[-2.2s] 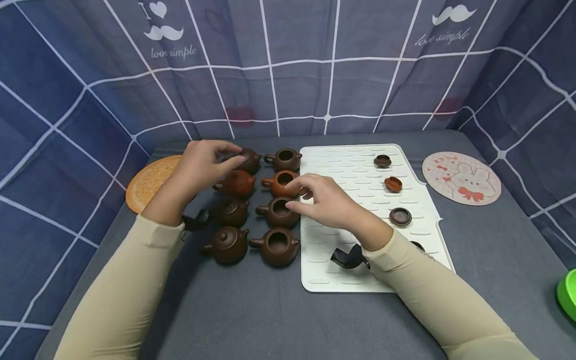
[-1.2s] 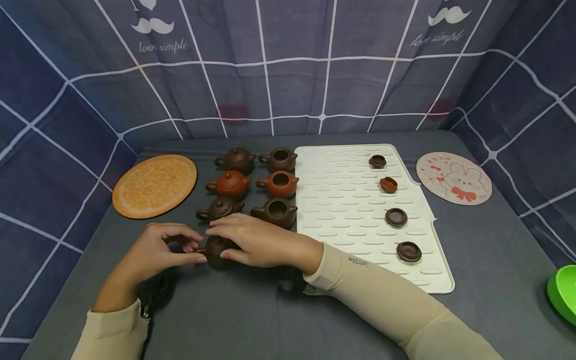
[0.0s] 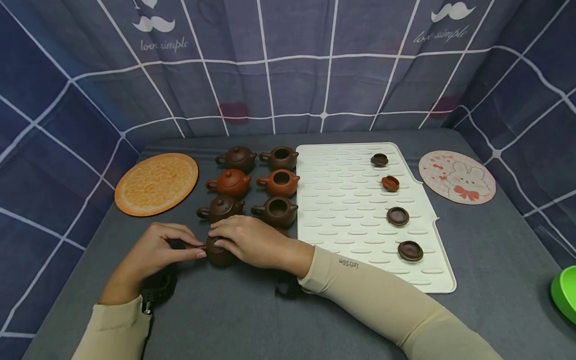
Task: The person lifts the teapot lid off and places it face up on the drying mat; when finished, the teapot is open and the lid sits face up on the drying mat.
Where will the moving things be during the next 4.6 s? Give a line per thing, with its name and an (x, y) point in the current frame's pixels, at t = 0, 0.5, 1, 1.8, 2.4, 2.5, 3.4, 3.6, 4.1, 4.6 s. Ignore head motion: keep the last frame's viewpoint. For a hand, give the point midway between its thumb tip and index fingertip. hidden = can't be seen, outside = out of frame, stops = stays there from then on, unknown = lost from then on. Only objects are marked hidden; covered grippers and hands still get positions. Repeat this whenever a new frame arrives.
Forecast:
dark brown teapot lid: (215, 241) (215, 243) (220, 232) (339, 229) (340, 252) stops
left hand: (198, 253) (198, 253) (198, 253) (199, 253) (200, 253) (199, 253) (199, 253) (199, 253) (187, 211) (201, 205)
right hand: (207, 242) (205, 247) (208, 235) (333, 232) (335, 257) (335, 258) (340, 252) (342, 250) (331, 229) (247, 206)

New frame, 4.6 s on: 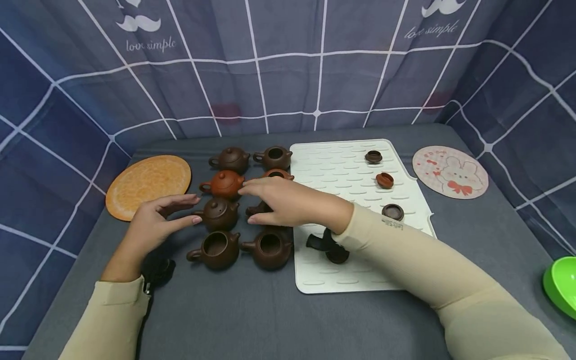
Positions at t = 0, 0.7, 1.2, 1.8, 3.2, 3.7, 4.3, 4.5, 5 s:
dark brown teapot lid: (215, 208) (215, 208) (213, 207) (210, 207) (300, 171) (331, 195) (332, 213) stops
right hand: (240, 209) (201, 209) (203, 208) (199, 210) (292, 175) (327, 198) (329, 219) stops

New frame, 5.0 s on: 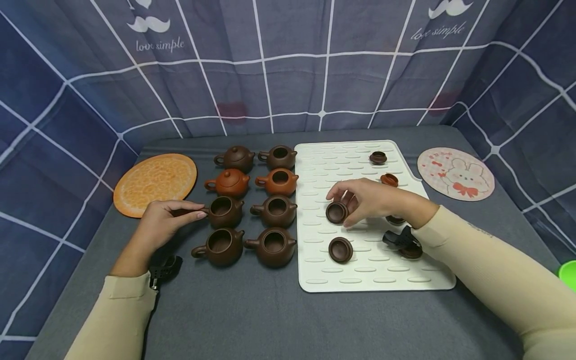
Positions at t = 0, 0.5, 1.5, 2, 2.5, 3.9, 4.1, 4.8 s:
red-orange teapot lid: (230, 177) (230, 177) (230, 177) (230, 177) (229, 176) (255, 158) (273, 156) (336, 157)
left hand: (199, 212) (200, 211) (206, 179) stops
right hand: (336, 216) (334, 206) (259, 175) (219, 175) (219, 175) (244, 144) (263, 143) (329, 162)

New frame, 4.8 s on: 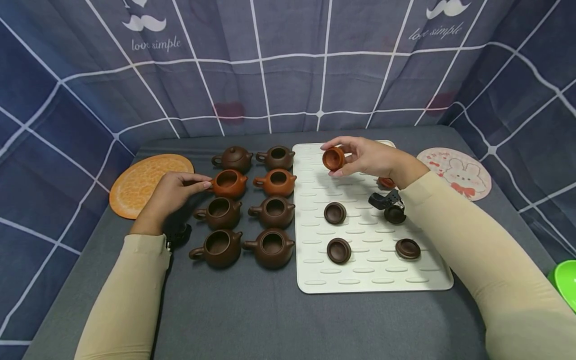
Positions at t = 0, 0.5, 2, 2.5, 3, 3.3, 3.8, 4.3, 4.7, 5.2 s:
red-orange teapot lid: (334, 158) (335, 180) (331, 184) stops
dark brown teapot lid: (234, 154) (234, 154) (234, 154) (234, 154) (234, 154) (229, 155) (228, 154) (227, 142) (272, 125) (322, 131)
left hand: (206, 182) (207, 182) (206, 182) (201, 164) (213, 154) stops
right hand: (327, 162) (328, 185) (321, 167) (271, 145) (229, 145) (225, 150) (220, 147) (222, 133) (270, 114) (316, 130)

